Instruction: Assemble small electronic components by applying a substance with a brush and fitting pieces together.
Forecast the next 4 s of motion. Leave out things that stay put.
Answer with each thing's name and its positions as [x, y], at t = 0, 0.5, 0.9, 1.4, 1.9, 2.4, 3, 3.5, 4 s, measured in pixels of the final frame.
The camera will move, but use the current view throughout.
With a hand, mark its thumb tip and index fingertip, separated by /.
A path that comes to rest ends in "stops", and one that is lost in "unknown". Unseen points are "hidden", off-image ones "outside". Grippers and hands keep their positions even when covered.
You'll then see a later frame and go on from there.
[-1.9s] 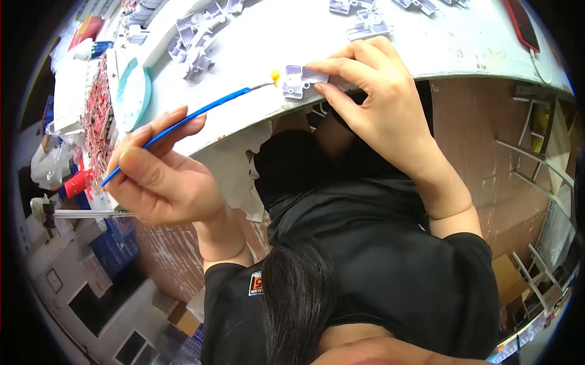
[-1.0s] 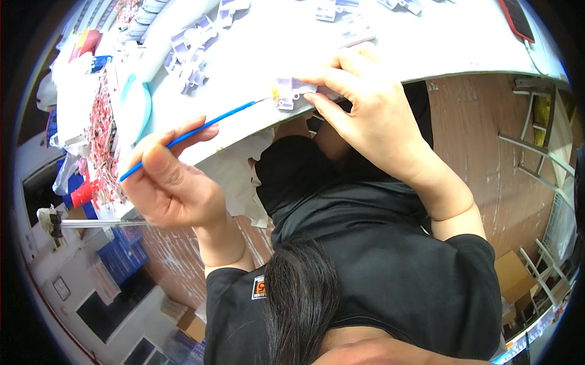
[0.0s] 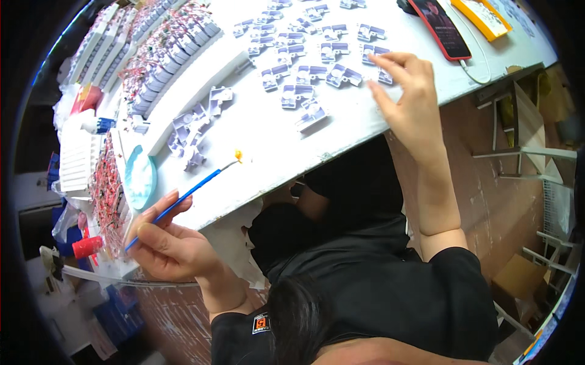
blue-handled brush: [185, 196] [197, 206] [192, 199] [198, 200] [176, 211] [151, 236] [118, 235] [129, 214] [136, 203]
lavender plastic housing half: [344, 76] [309, 134] [265, 165] [265, 169] [265, 167] [363, 79] [349, 87] stops
left hand: [136, 234]/[144, 211] [155, 240]/[161, 219] [147, 226]/[160, 206] [170, 223]/[170, 211] [135, 245]/[142, 227] [123, 270]/[130, 256] [107, 272]/[105, 258] [125, 243]/[126, 238] [129, 230]/[129, 227]
right hand: [375, 81]/[379, 55] [327, 142]/[312, 118] [277, 167]/[268, 154] [277, 170]/[267, 155] [276, 170]/[268, 155] [373, 87]/[368, 69] [391, 79]/[389, 63] [393, 78]/[390, 64] [398, 77]/[393, 63]

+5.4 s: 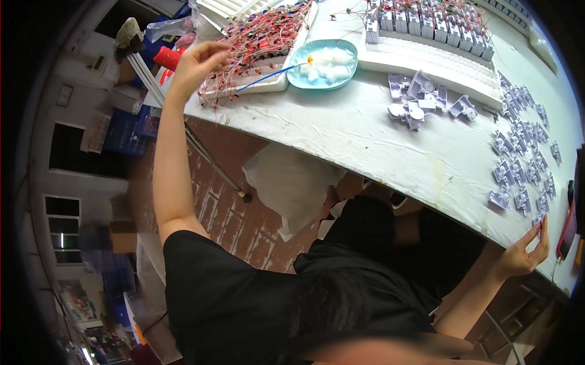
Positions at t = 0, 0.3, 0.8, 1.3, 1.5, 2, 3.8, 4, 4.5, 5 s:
left hand: [225, 51]/[230, 46] [237, 75]/[244, 71] [241, 67]/[245, 63] [235, 71]/[236, 67] [236, 68]/[239, 63] [243, 66]/[239, 61] [227, 66]/[228, 67] [241, 72]/[237, 70] [242, 63]/[237, 63] [229, 80]/[227, 78]

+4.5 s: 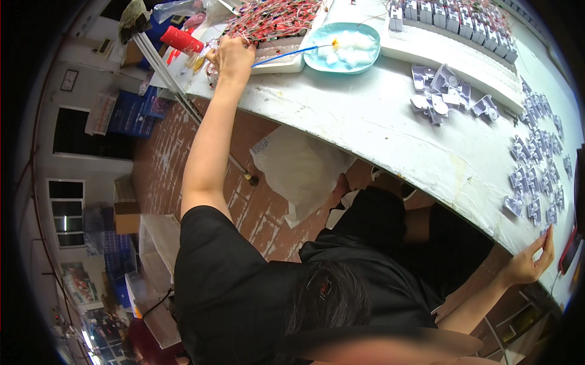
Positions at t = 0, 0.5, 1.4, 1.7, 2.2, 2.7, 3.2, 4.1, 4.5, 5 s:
small motor with wires and speaker: hidden hidden [199, 44] [153, 59] [481, 188] [487, 193] [453, 169] [472, 175] [485, 208] [487, 190]
left hand: [252, 44]/[247, 44] [238, 61]/[236, 59] [192, 52]/[193, 45] [147, 66]/[150, 63] [459, 174]/[483, 183] [486, 162]/[499, 155] [445, 162]/[463, 142] [455, 171]/[482, 164] [470, 205]/[499, 190] [476, 198]/[483, 178]
right hand: [545, 234]/[552, 226] [545, 234]/[551, 225] [545, 233]/[552, 225] [545, 233]/[551, 225] [518, 224]/[483, 165] [492, 227]/[505, 201] [489, 218]/[497, 204] [493, 196]/[497, 174] [491, 218]/[494, 200] [494, 217]/[510, 199]

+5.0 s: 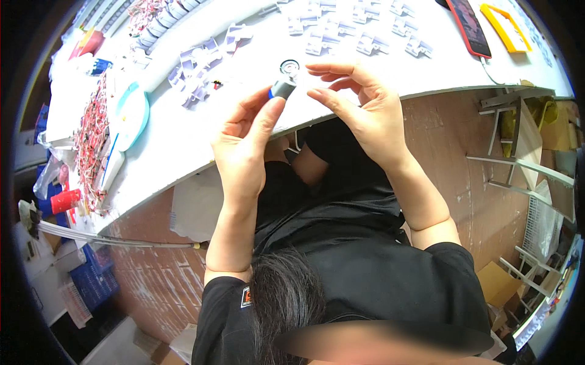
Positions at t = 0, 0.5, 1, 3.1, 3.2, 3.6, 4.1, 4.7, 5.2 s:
lavender plastic housing half: [329, 62] [329, 62] [329, 62] [329, 62] [336, 65] [260, 100] [251, 96] [239, 105] [239, 108]
small motor with wires and speaker: [282, 89] [254, 94] [228, 124] [465, 5] [503, 13] outside [276, 76] [247, 81] [245, 97]
left hand: [276, 105]/[270, 84] [253, 109]/[247, 80] [228, 138]/[214, 106] [323, 73]/[317, 54] [323, 78]/[319, 66] [250, 111]/[254, 99] [260, 107]/[241, 73] [248, 120]/[222, 76] [245, 124]/[227, 84]
right hand: [311, 98]/[308, 67] [276, 103]/[255, 87] [260, 102]/[235, 79] unknown

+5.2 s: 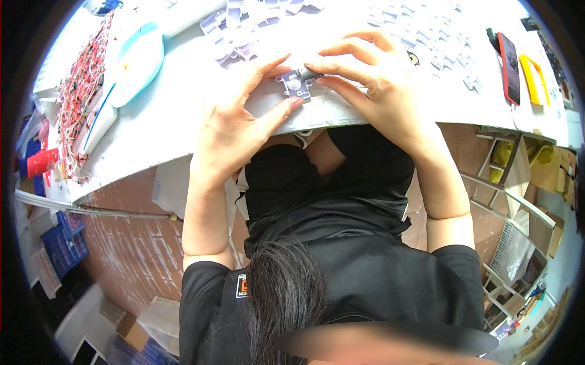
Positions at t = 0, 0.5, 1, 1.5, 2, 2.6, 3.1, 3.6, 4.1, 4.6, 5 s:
lavender plastic housing half: [297, 83] [302, 85] [302, 85] [302, 85] [302, 85] [302, 85] [303, 88] [305, 86] [305, 85] [301, 71] [301, 79]
lavender plastic housing cover: [238, 52] [238, 52] [232, 42] [272, 77] [259, 78] [263, 76] [282, 76] [291, 78] [299, 85] [295, 68] [292, 72]
left hand: [294, 103]/[288, 51] [262, 92]/[248, 50] [248, 49]/[237, 22] [260, 96]/[254, 58] [257, 106]/[254, 73] [256, 108]/[263, 79] [269, 106]/[285, 84] [279, 109]/[288, 84] [288, 111]/[301, 92] [283, 82]/[282, 59] [291, 92]/[283, 61]
right hand: [327, 80]/[314, 59] [409, 31]/[405, 1] [368, 97]/[356, 76] [344, 109]/[337, 89] [336, 107]/[337, 84] [334, 108]/[337, 86] [325, 98]/[328, 74] [332, 89]/[318, 68] [341, 98]/[322, 76] [318, 81]/[315, 56] [314, 89]/[309, 66]

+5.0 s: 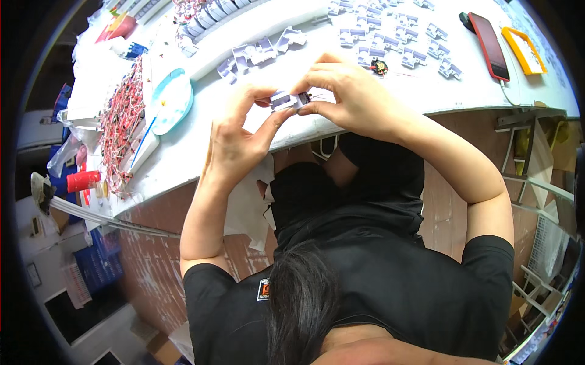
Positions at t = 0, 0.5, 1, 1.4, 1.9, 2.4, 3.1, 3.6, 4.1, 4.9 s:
lavender plastic housing half: [289, 102] [273, 78] outside outside outside [154, 17] [149, 27] [152, 31] [150, 36] [147, 38]
small motor with wires and speaker: [303, 99] [287, 76] [217, 9] outside [220, 20] [182, 16] [178, 21] [177, 24] [177, 26] [175, 31]
lavender plastic housing cover: [285, 99] [268, 74] outside outside outside [153, 15] [148, 25] [150, 28] [148, 32] [146, 36]
left hand: [287, 113]/[277, 91] [258, 89]/[252, 66] [202, 8]/outside outside outside [147, 9]/[137, 8] [146, 24]/[135, 22] [148, 29]/[138, 26] [149, 33]/[137, 29] [147, 34]/[139, 32]
right hand: [304, 108]/[298, 91] [285, 90]/[278, 72] [218, 14]/[214, 8] [247, 15]/outside [215, 17]/[222, 14] [203, 37]/[209, 31] [205, 33]/[212, 27] [204, 31]/[209, 28] [199, 30]/[210, 25] [215, 18]/[214, 17]

